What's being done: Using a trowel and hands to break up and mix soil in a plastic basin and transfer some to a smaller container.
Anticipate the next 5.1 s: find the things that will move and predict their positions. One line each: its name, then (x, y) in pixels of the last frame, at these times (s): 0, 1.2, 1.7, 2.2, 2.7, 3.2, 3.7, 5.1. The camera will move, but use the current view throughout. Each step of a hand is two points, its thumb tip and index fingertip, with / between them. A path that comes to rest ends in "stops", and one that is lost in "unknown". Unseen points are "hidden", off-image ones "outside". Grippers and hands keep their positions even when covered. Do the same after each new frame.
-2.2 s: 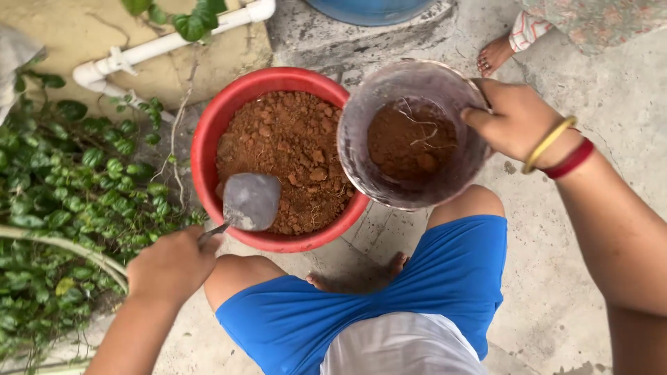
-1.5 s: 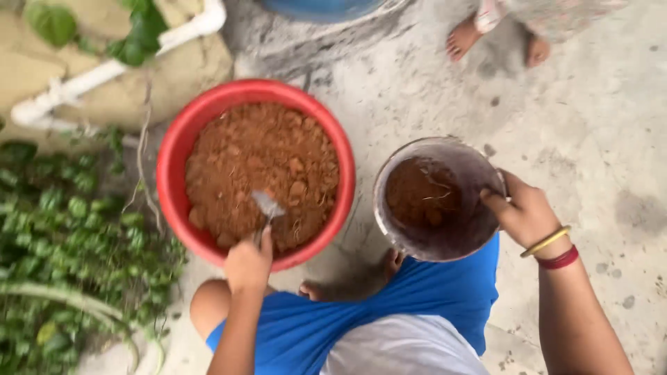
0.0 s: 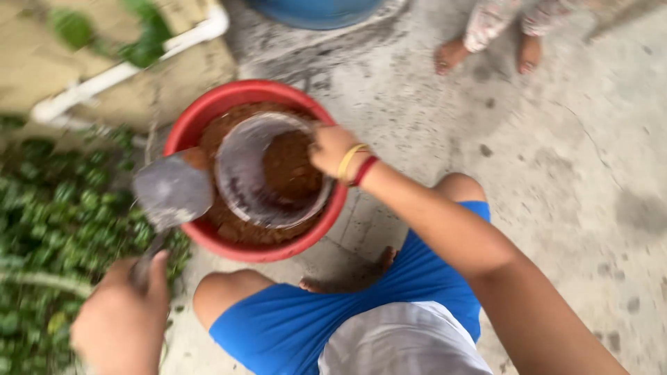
metal trowel: (171, 206) (235, 222) (243, 222) (168, 196) (170, 228) (268, 204) (176, 200) (216, 223)
small grey bucket: (275, 171) (369, 159) (374, 167) (288, 177) (346, 146) (397, 156) (326, 169) (327, 130)
left hand: (162, 258)/(135, 268) (223, 224)/(205, 221) (229, 259)/(223, 262) (151, 274)/(122, 270) (142, 291)/(122, 292) (265, 221)/(256, 232) (161, 264)/(147, 264) (206, 262)/(184, 267)
right hand: (314, 146)/(317, 139) (426, 128)/(430, 118) (417, 134)/(420, 132) (321, 138)/(321, 136) (401, 123)/(399, 110) (446, 131)/(457, 135) (371, 140)/(368, 131) (378, 115)/(383, 97)

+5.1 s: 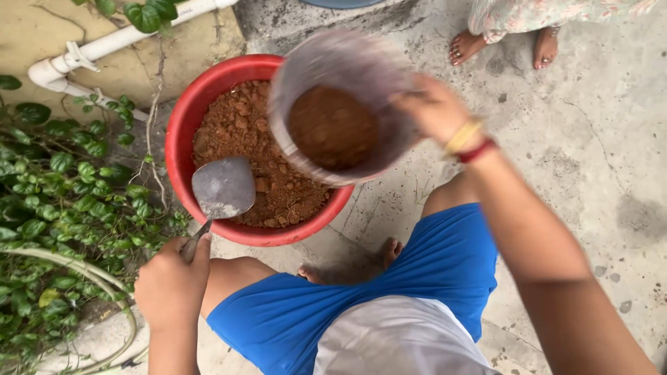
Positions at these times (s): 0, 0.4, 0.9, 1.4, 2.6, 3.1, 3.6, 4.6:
metal trowel: (220, 200) (251, 187) (217, 152) (271, 151) (266, 156) (354, 133) (399, 137) (286, 153)
small grey bucket: (345, 106) (430, 109) (378, 178) (382, 171) (387, 124) (394, 107) stops
left hand: (208, 238)/(185, 243) (239, 226)/(220, 231) (222, 190)/(206, 186) (278, 186)/(271, 187) (270, 205)/(270, 201) (346, 190)/(342, 179) (385, 164)/(396, 167) (302, 185)/(297, 188)
right hand: (395, 96)/(400, 78) (465, 121)/(480, 108) (393, 186)/(404, 177) (388, 148)/(385, 138) (399, 149)/(401, 150) (414, 129)/(419, 133) (451, 122)/(446, 116) (357, 157)/(356, 127)

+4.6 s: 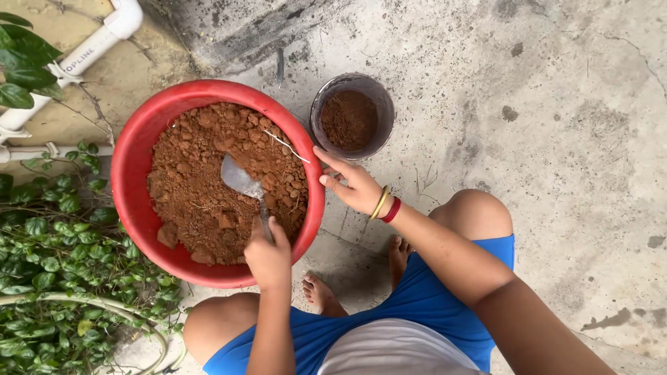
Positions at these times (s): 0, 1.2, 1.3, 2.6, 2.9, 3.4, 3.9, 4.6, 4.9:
metal trowel: (247, 184) (227, 191) (227, 191) (313, 132) (301, 118) (174, 181) (231, 190) (234, 179) (303, 135)
small grey bucket: (352, 116) (352, 116) (352, 116) (358, 101) (362, 100) (343, 120) stops
left hand: (269, 217)/(267, 218) (238, 238)/(242, 228) (237, 239)/(240, 229) (310, 191)/(297, 177) (302, 181)/(286, 166) (202, 225)/(189, 225) (252, 227)/(251, 230) (245, 242)/(242, 228) (300, 202)/(287, 182)
right hand: (322, 181)/(316, 147) (330, 146)/(325, 136) (342, 138)/(340, 126) (394, 125)/(391, 125) (396, 125)/(392, 126) (383, 135)/(381, 137) (383, 133)/(382, 132) (385, 135)/(383, 137) (386, 136)/(384, 137)

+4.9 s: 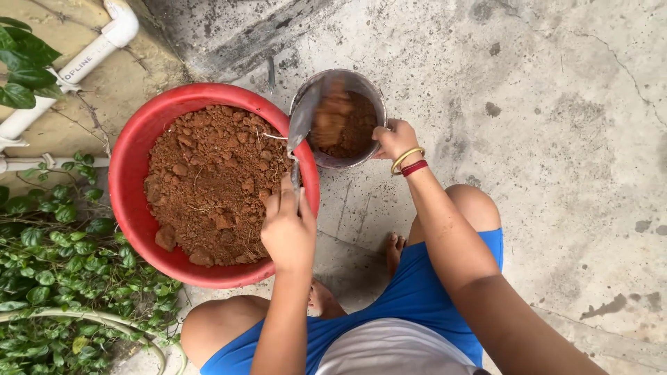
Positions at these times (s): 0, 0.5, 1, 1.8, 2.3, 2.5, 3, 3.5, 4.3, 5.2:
metal trowel: (298, 130) (212, 236) (243, 186) (234, 174) (239, 149) (208, 209) (248, 219) (239, 187) (197, 204) (194, 214)
small grey bucket: (338, 119) (349, 107) (341, 112) (336, 120) (339, 117) (341, 116) (343, 108) (339, 110) (340, 115) (341, 117)
left hand: (298, 195)/(285, 177) (223, 280)/(204, 272) (262, 227)/(260, 220) (251, 232)/(251, 221) (266, 212)/(249, 201) (217, 266)/(200, 255) (243, 267)/(232, 259) (250, 242)/(234, 232) (221, 257)/(206, 251) (208, 261)/(200, 255)

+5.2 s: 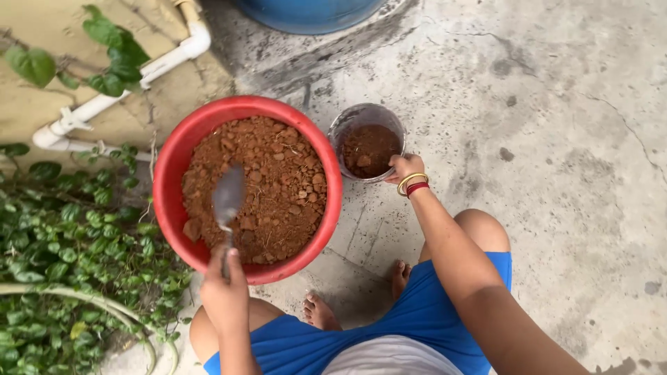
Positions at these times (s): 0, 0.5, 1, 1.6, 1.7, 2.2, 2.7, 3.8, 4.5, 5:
metal trowel: (227, 206) (209, 183) (202, 182) (184, 193) (194, 200) (225, 193) (245, 218) (279, 174) (253, 241) (286, 212)
left hand: (233, 251)/(225, 246) (221, 219)/(209, 217) (213, 212)/(204, 211) (200, 228)/(190, 227) (215, 236)/(208, 240) (231, 232)/(217, 230) (239, 262)/(228, 248) (263, 212)/(252, 196) (246, 290)/(242, 283) (291, 247)/(301, 247)
right hand: (392, 159)/(392, 161) (388, 174)/(393, 174) (350, 171)/(354, 150) (339, 184)/(340, 158) (339, 185)/(338, 159) (340, 187)/(339, 160) (340, 184)/(340, 158) (343, 185)/(343, 159) (313, 200)/(286, 172) (301, 205)/(276, 182)

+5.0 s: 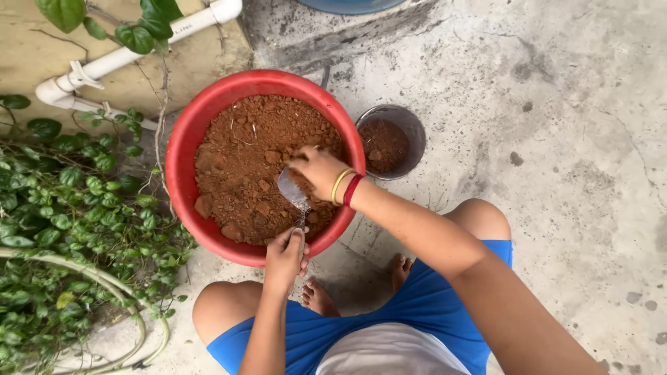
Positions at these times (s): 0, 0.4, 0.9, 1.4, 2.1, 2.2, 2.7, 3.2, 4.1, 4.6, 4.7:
metal trowel: (296, 195) (292, 191) (357, 175) (407, 173) (229, 187) (254, 183) (292, 197) (276, 183) (297, 186) (327, 172) (361, 167)
left hand: (299, 230)/(308, 231) (291, 234)/(300, 228) (342, 231)/(351, 225) (383, 211)/(402, 214) (232, 230)/(237, 227) (251, 231)/(257, 225) (291, 237)/(297, 240) (276, 228)/(268, 219) (289, 228)/(294, 239) (312, 229)/(313, 216) (343, 224)/(347, 216)
right hand: (311, 189)/(289, 163) (383, 136)/(381, 123) (449, 118)/(414, 114) (441, 117)/(420, 118) (335, 187)/(337, 150) (332, 188)/(332, 151) (343, 201)/(344, 165) (357, 162)/(356, 138) (347, 165)/(344, 139) (408, 122)/(404, 114) (441, 117)/(435, 108)

